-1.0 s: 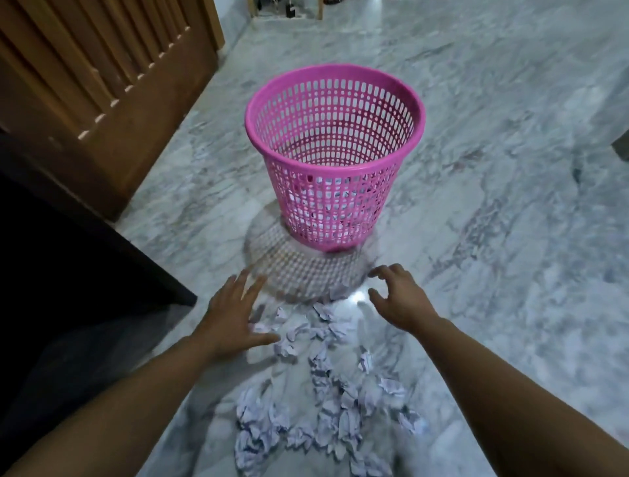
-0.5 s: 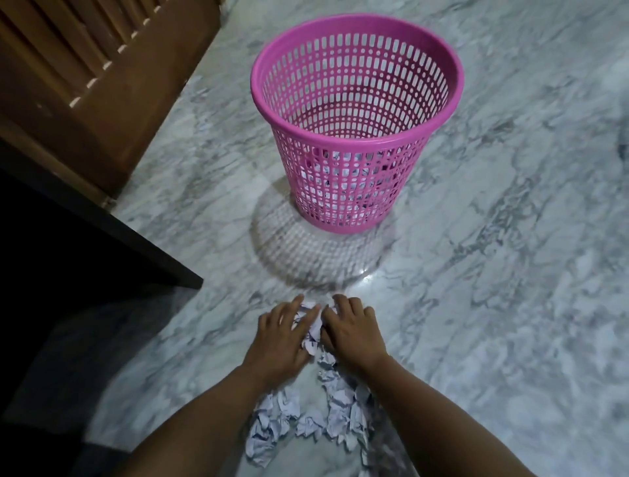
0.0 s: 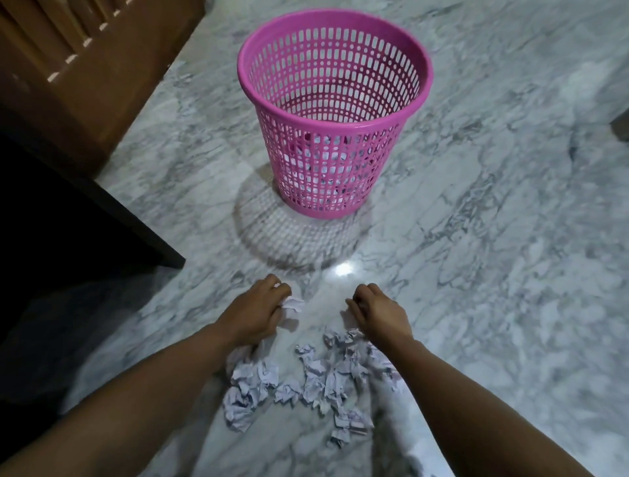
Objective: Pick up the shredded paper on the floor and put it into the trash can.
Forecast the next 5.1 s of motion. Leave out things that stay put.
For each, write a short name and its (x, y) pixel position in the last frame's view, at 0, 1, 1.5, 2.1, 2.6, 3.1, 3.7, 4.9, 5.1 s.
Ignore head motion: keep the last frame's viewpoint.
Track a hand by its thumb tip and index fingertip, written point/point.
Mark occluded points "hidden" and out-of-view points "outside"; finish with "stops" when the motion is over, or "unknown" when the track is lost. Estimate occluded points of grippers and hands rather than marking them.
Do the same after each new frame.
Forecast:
handful of crumpled white paper: (289, 308) (285, 318) (304, 44) hidden hidden hidden hidden hidden hidden
handful of crumpled white paper: (356, 313) (354, 317) (401, 67) hidden hidden hidden hidden hidden hidden
handful of crumpled white paper: (251, 388) (251, 388) (251, 388) (251, 388) (251, 388) (251, 388) (328, 369) (315, 341) (306, 327)
handful of crumpled white paper: (383, 367) (383, 367) (383, 367) (383, 367) (383, 367) (383, 367) (357, 355) (361, 334) (346, 329)
left hand: (280, 307)/(283, 304) (286, 325)/(285, 311) (309, 57)/(302, 61) (343, 179)/(344, 134) (293, 439)/(314, 359) (321, 422)/(331, 349) (313, 400)/(321, 322) (303, 332)/(308, 317) (293, 316)/(298, 304)
right hand: (350, 299)/(357, 302) (355, 306)/(355, 304) (391, 75)/(385, 81) (435, 171)/(420, 164) (377, 466)/(414, 423) (402, 445)/(406, 436) (365, 351)/(387, 326) (373, 330)/(364, 330) (347, 319)/(354, 314)

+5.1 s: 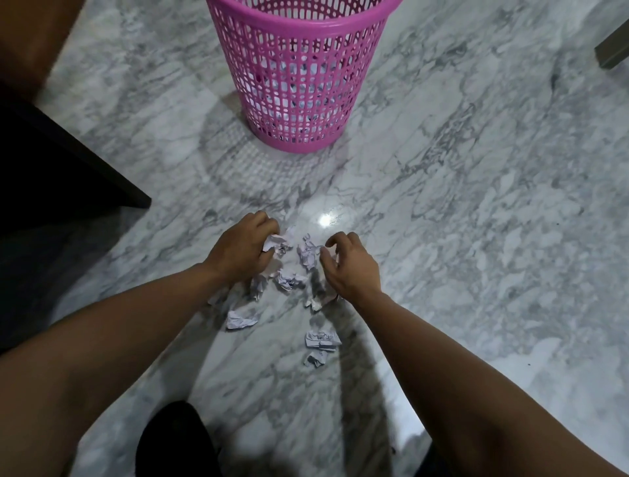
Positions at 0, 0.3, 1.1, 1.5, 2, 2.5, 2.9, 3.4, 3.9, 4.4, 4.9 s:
handful of crumpled white paper: (275, 246) (274, 251) (268, 247) (267, 208) outside hidden hidden hidden hidden hidden hidden
handful of crumpled white paper: (320, 258) (304, 252) (315, 254) (320, 209) outside hidden hidden hidden hidden hidden hidden
small bunch of white paper scraps: (246, 307) (246, 307) (246, 307) (246, 307) (246, 307) (246, 307) (247, 303) (271, 283) (220, 275) (230, 270) (256, 258)
small bunch of white paper scraps: (320, 336) (320, 336) (320, 336) (320, 336) (320, 336) (320, 336) (325, 330) (307, 286) (338, 270) (321, 283) (330, 262)
left hand: (268, 250)/(273, 237) (274, 263)/(281, 224) (271, 253)/(265, 244) (271, 214)/(267, 210) outside (269, 163)/(269, 123) (248, 351)/(266, 292) (268, 296)/(275, 289) (232, 261)/(239, 247) (226, 283)/(240, 271) (266, 247)/(273, 242)
right hand: (322, 250)/(329, 246) (292, 258)/(307, 232) (312, 259)/(327, 253) (315, 220)/(326, 224) outside (360, 111)/(374, 99) (313, 392)/(290, 319) (302, 289)/(314, 284) (332, 269)/(342, 275) (315, 283)/(327, 288) (322, 259)/(333, 268)

